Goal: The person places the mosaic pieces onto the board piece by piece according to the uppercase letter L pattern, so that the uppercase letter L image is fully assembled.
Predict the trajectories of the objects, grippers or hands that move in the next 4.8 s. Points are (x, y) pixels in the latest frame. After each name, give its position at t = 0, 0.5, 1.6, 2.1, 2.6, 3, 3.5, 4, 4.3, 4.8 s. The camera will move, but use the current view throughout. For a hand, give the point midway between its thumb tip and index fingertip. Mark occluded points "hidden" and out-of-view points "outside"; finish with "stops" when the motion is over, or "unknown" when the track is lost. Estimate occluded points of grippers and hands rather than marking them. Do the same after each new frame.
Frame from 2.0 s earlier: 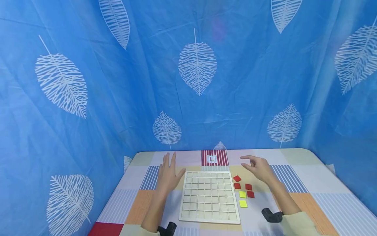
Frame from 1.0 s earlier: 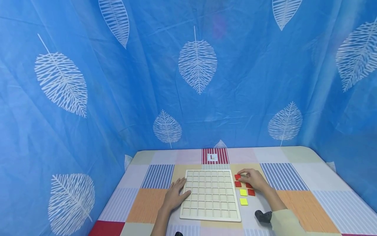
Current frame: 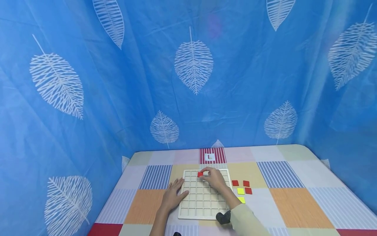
red square mosaic tile: (235, 183) (235, 183) (235, 183) (235, 183) (223, 173) (206, 176) (199, 183) stops
right hand: (201, 175) (200, 179) (236, 178) (238, 184) (226, 175) (208, 177) (201, 184) (201, 184) (213, 181) (248, 180)

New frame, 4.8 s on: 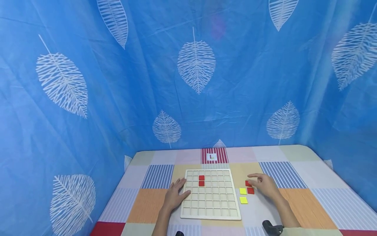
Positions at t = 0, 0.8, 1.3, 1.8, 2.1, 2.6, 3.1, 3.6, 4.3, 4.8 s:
red square mosaic tile: (248, 184) (245, 179) (216, 179) (201, 189) stops
red square mosaic tile: (250, 191) (250, 191) (250, 191) (250, 191) (250, 191) (250, 191) (250, 191) (250, 190) (230, 181) (202, 192)
right hand: (250, 179) (248, 180) (218, 181) (204, 190) (203, 190) (212, 186) (240, 180) (253, 191) (232, 183) (205, 193)

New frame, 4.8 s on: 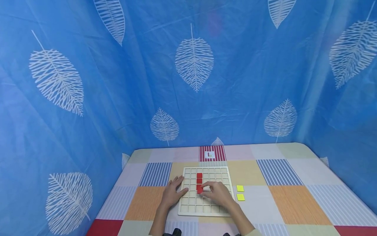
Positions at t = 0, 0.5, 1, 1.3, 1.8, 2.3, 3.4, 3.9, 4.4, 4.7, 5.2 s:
yellow square mosaic tile: (240, 188) (240, 188) (240, 188) (240, 188) (240, 188) (221, 181) (206, 194) stops
yellow square mosaic tile: (240, 197) (240, 197) (240, 197) (240, 197) (240, 197) (240, 197) (240, 197) (240, 197) (240, 196) (229, 188) (214, 193)
right hand: (202, 191) (201, 195) (216, 187) (237, 183) (242, 188) (223, 184) (210, 193) (237, 194) (240, 197) (229, 190) (214, 194)

